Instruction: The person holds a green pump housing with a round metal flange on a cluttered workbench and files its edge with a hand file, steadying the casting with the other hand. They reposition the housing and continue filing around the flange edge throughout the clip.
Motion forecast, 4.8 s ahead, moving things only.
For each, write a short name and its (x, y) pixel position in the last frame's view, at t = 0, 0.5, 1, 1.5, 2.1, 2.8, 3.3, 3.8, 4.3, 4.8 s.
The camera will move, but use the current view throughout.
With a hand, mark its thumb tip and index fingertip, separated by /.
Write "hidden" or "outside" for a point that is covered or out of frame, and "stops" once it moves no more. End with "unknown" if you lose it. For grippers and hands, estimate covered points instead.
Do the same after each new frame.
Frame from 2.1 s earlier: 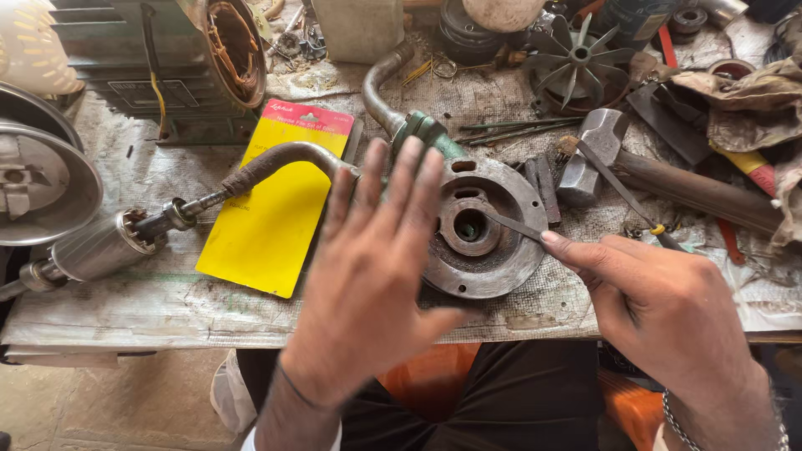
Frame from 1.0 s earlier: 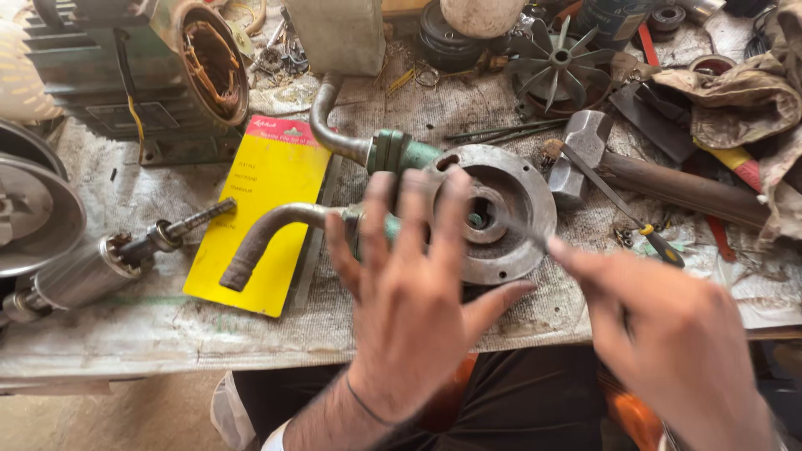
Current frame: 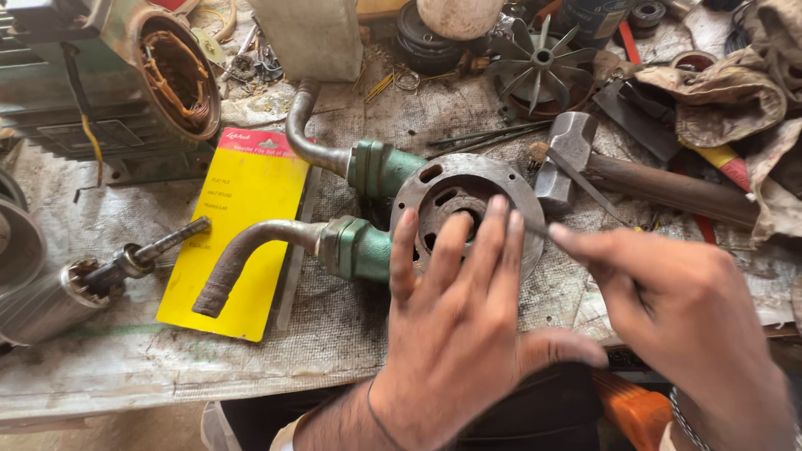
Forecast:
thin flat metal hand file: (536, 229) (528, 233) (534, 250) (529, 219) (523, 206) (515, 231) (519, 268) (522, 248) (522, 265) (522, 260)
left hand: (608, 351)/(505, 213) (599, 355)/(488, 221) (604, 373)/(498, 227) (586, 329)/(490, 210) (622, 312)/(494, 192) (589, 382)/(480, 223) (604, 406)/(484, 233) (604, 406)/(481, 230) (598, 430)/(481, 248) (594, 400)/(483, 243)
right hand: (602, 265)/(560, 232) (604, 267)/(554, 236) (597, 281)/(550, 245) (602, 259)/(558, 218) (587, 231)/(555, 210) (584, 275)/(545, 241) (569, 304)/(531, 258) (586, 301)/(551, 258) (578, 301)/(546, 265) (569, 311)/(543, 264)

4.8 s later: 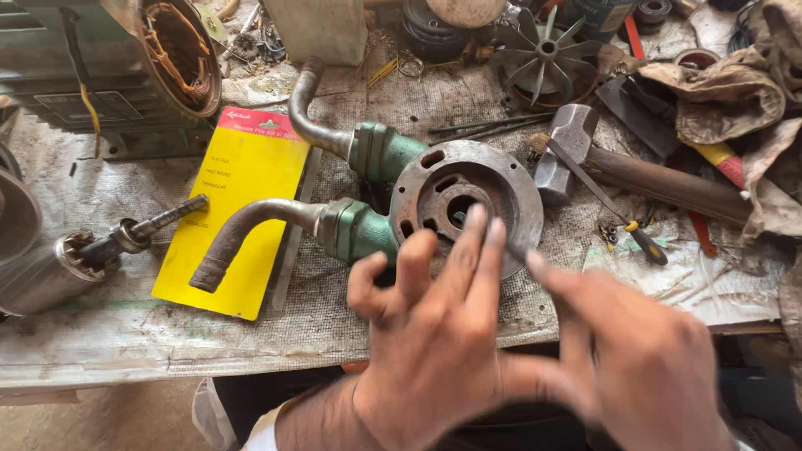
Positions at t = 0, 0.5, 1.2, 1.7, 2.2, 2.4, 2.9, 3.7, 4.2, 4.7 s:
thin flat metal hand file: (518, 252) (520, 241) (517, 239) (519, 236) (532, 244) (528, 219) (516, 257) (505, 238) (509, 255) (507, 257)
left hand: (581, 388)/(480, 232) (584, 396)/(479, 234) (610, 384)/(491, 210) (586, 385)/(484, 221) (613, 389)/(497, 237) (621, 366)/(486, 233) (606, 392)/(481, 230) (587, 389)/(477, 226) (587, 377)/(480, 227) (591, 392)/(475, 232)
right hand: (561, 303)/(538, 256) (570, 293)/(546, 254) (534, 303)/(537, 242) (564, 271)/(536, 233) (585, 287)/(560, 246) (577, 269)/(562, 227) (548, 312)/(540, 259) (524, 319)/(530, 256) (533, 319)/(525, 253) (552, 306)/(536, 263)

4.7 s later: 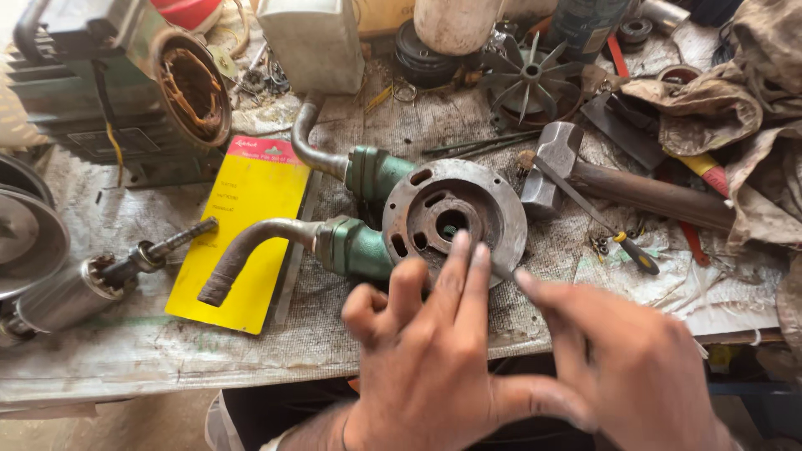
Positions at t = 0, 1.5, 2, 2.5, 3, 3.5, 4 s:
thin flat metal hand file: (504, 271) (526, 221) (519, 235) (519, 241) (522, 231) (518, 239) (517, 203)
left hand: (588, 404)/(469, 246) (480, 291)/(386, 265) (533, 311)/(490, 220) (546, 328)/(496, 222) (590, 352)/(491, 217) (613, 397)/(487, 242) (626, 338)/(488, 209)
right hand: (551, 318)/(532, 275) (560, 262)/(549, 228) (578, 284)/(547, 244) (567, 273)/(540, 240) (572, 264)/(545, 230) (588, 277)/(549, 246) (576, 236)/(546, 204)

